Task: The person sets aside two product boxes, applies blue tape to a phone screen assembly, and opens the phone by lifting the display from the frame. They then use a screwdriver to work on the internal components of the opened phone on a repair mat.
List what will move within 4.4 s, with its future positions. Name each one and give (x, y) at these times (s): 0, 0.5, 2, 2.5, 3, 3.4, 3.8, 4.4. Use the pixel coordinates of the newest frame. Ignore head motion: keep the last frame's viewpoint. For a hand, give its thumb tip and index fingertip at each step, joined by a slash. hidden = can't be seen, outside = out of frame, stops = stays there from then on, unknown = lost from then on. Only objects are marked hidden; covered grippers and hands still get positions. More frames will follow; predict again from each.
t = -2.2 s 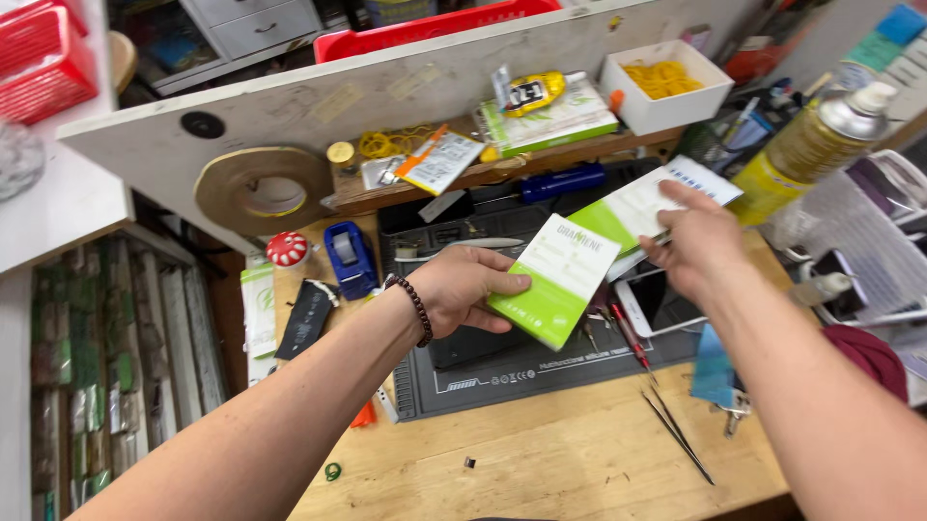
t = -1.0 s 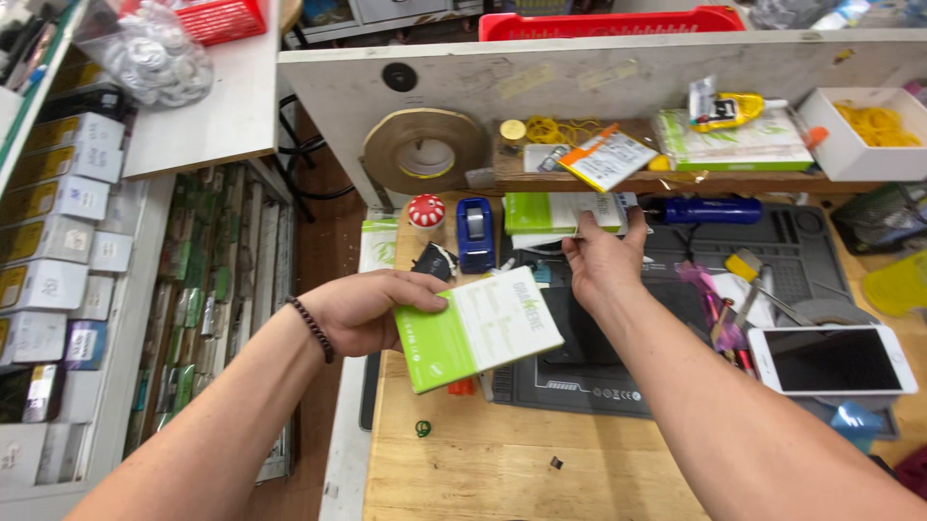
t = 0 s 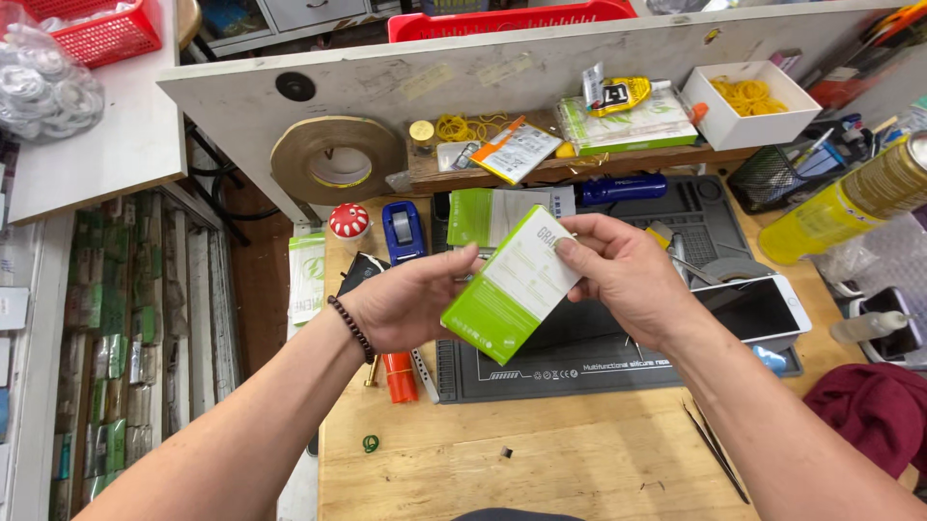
green and white product box: (517, 284) (549, 288) (532, 271) (460, 268) (274, 311) (299, 267) (309, 269) (302, 274)
clear plastic battery case: hidden hidden hidden hidden (540, 227) (526, 264) (535, 277) (532, 258)
dark phone battery with blue strips: hidden hidden hidden hidden (540, 227) (526, 264) (535, 277) (532, 261)
left hand: (474, 252)/(511, 268) (594, 313)/(547, 210) (566, 321)/(548, 213) (500, 312)/(503, 211) (316, 275)/(275, 239) (294, 247)/(272, 227) (303, 246)/(275, 232) (522, 213)/(560, 233)
right hand: (562, 242)/(547, 228) (590, 245)/(581, 257) (573, 265)/(560, 257) (531, 267)/(522, 273) (571, 214)/(556, 215) (561, 245)/(548, 247) (571, 260)/(560, 259) (555, 213)/(558, 199)

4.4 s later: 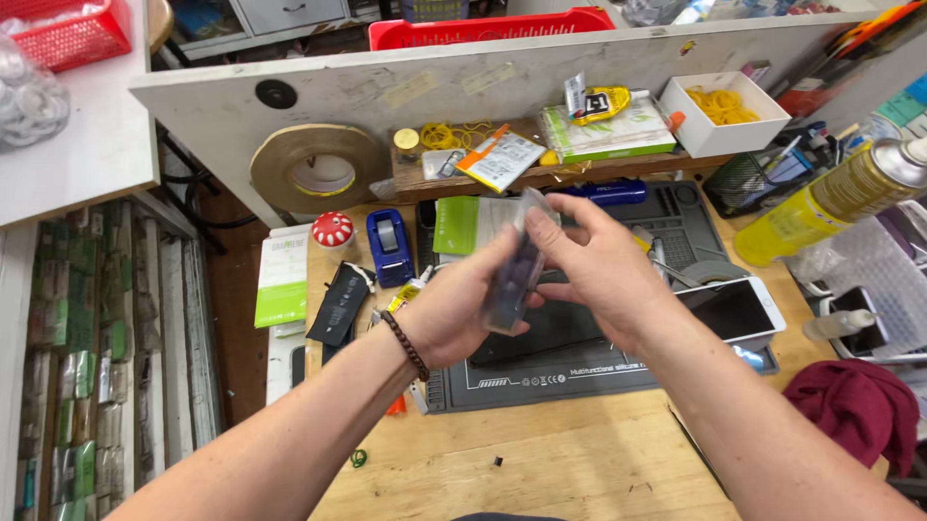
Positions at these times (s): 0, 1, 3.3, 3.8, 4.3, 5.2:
dark phone battery with blue strips: (517, 266) (529, 301) (637, 300) (817, 361) (807, 330) (628, 279)
white smartphone: (720, 313) (720, 313) (720, 313) (727, 324) (708, 301) (533, 304)
left hand: (506, 219)/(544, 238) (514, 262)/(523, 254) (539, 61)/(537, 55) (705, 366)/(715, 297) (683, 341)/(690, 259) (510, 340)/(518, 264)
right hand: (538, 219)/(540, 204) (531, 245)/(496, 261) (639, 290)/(634, 277) (828, 349)/(827, 338) (817, 319)/(820, 306) (620, 297)/(637, 254)

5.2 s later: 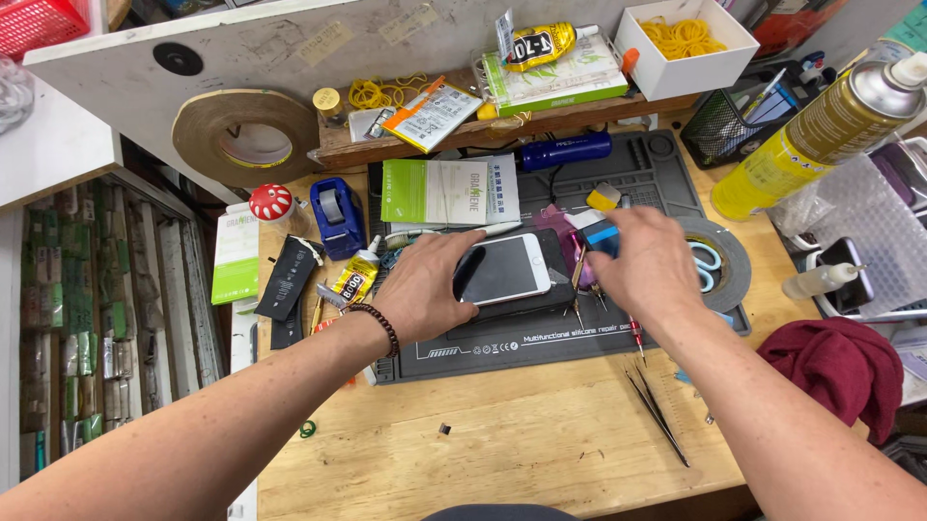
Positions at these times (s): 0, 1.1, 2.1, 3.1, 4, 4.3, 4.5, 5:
dark phone battery with blue strips: (600, 240) hidden (622, 250) (517, 178) (515, 209) (519, 210) (521, 211) (533, 193)
white smartphone: (492, 271) (475, 267) (482, 276) (458, 283) stops
left hand: (472, 310)/(478, 229) (457, 269)/(454, 247) (465, 238)/(473, 235) (479, 141)/(530, 157) (466, 153)/(544, 170) (472, 156)/(548, 180) (479, 152)/(553, 193) (497, 172)/(545, 179)
right hand: (591, 261)/(610, 213) (527, 295)/(511, 218) (614, 286)/(644, 245) (519, 239)/(529, 195) (548, 206)/(555, 202) (540, 212)/(547, 214) (545, 215)/(549, 214) (525, 204)/(542, 177)

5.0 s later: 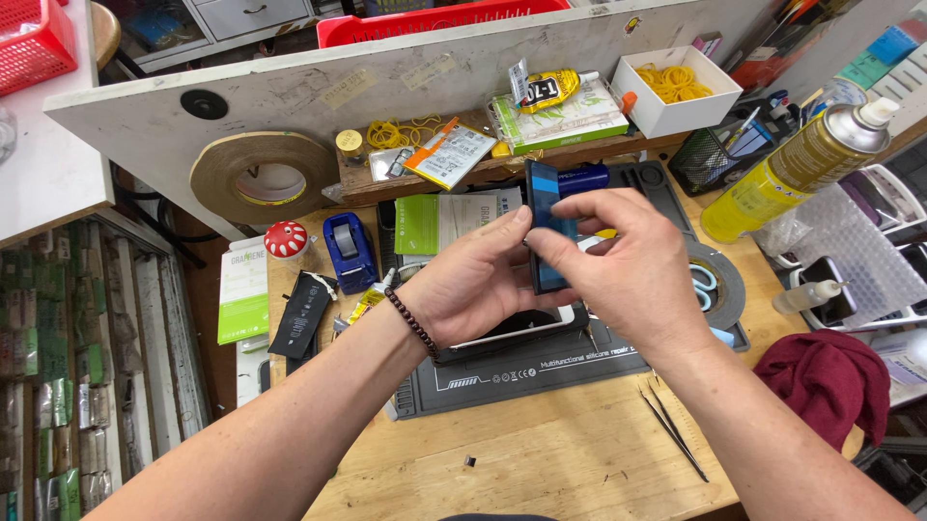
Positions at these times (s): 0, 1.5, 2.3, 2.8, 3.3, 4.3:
dark phone battery with blue strips: (550, 226) (542, 236) (546, 232) (528, 234) (514, 228) (564, 253)
clear protective film: (550, 226) (545, 232) (550, 229) (534, 229) (624, 243) hidden
left hand: (517, 207)/(560, 213) (515, 212)/(562, 225) (521, 210)/(567, 220) (502, 211)/(547, 218) (481, 207)/(532, 220) (560, 243)/(587, 237)
right hand: (544, 237)/(558, 211) (560, 230)/(565, 235) (567, 228)/(570, 182) (543, 220)/(549, 217) (650, 236)/(649, 233) (579, 203)/(580, 212)

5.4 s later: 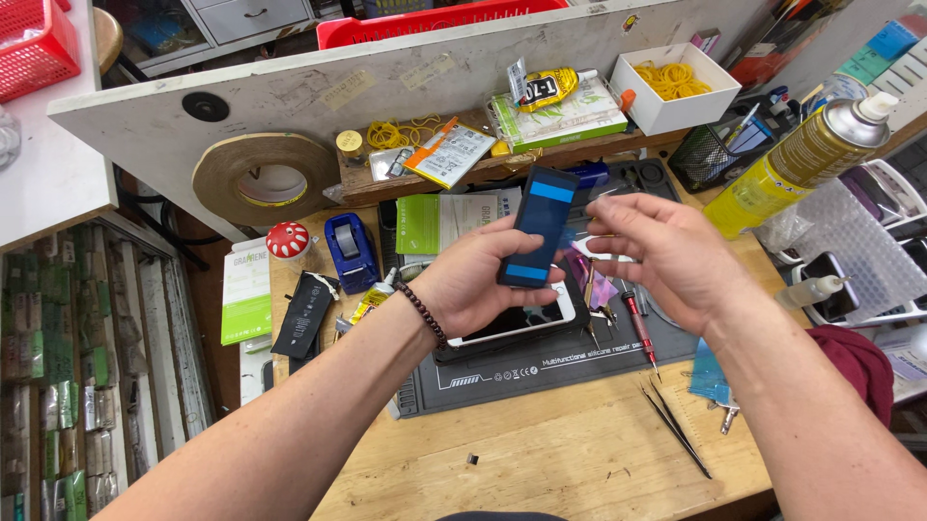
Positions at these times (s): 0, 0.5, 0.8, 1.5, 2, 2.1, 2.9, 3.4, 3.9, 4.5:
dark phone battery with blue strips: (537, 227) (552, 242) (547, 251) (547, 258) (541, 271) (542, 267) (562, 280) (594, 331) (569, 328) (517, 305)
white smartphone: (511, 313) (511, 313) (511, 313) (511, 313) (511, 313) (511, 313) (511, 313) (520, 300) (515, 312) (496, 290)
left hand: (535, 238)/(550, 226) (508, 241)/(484, 200) (507, 227)/(513, 223) (524, 251)/(529, 231) (528, 267)/(533, 248) (527, 249)/(530, 242) (495, 267)/(487, 233) (498, 335)/(501, 277) (500, 268)/(498, 266) (477, 255)/(492, 246)
right hand: (608, 205)/(593, 212) (592, 233)/(579, 220) (577, 239)/(571, 236) (566, 242)/(563, 234) (566, 243)/(561, 235) (567, 241)/(562, 239) (595, 261)/(588, 258) (623, 308)/(614, 305) (601, 314)/(597, 304) (545, 294)/(551, 284)

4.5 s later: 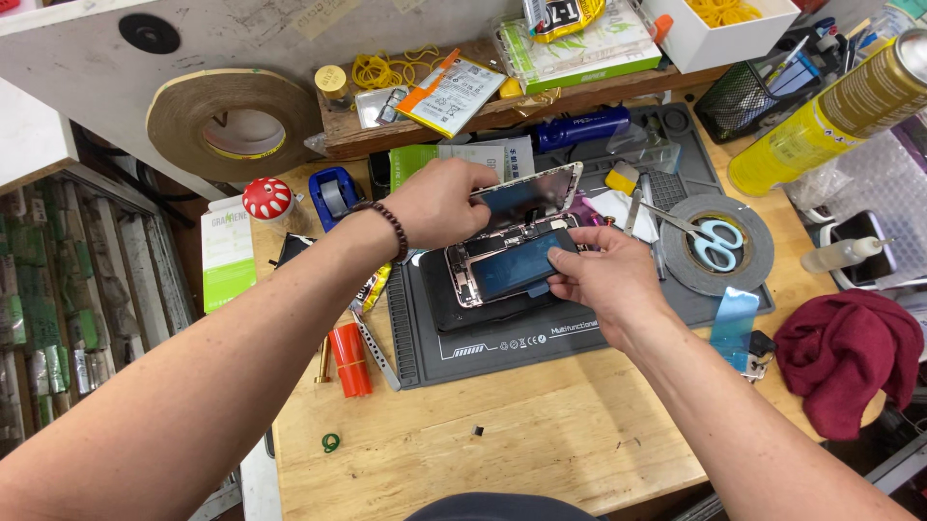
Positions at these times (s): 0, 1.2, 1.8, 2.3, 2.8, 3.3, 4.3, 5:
left hand: (480, 210)/(495, 199) (516, 235)/(505, 171) (515, 238)/(507, 171) (513, 232)/(506, 175) (513, 224)/(527, 200) (463, 228)/(496, 194) (475, 228)/(497, 204) (477, 230)/(498, 205)
right hand: (552, 252)/(558, 242) (541, 259)/(552, 245) (537, 269)/(560, 241) (531, 271)/(525, 250) (535, 273)/(528, 246) (532, 275)/(529, 243) (533, 261)/(534, 234) (532, 243)/(532, 240)

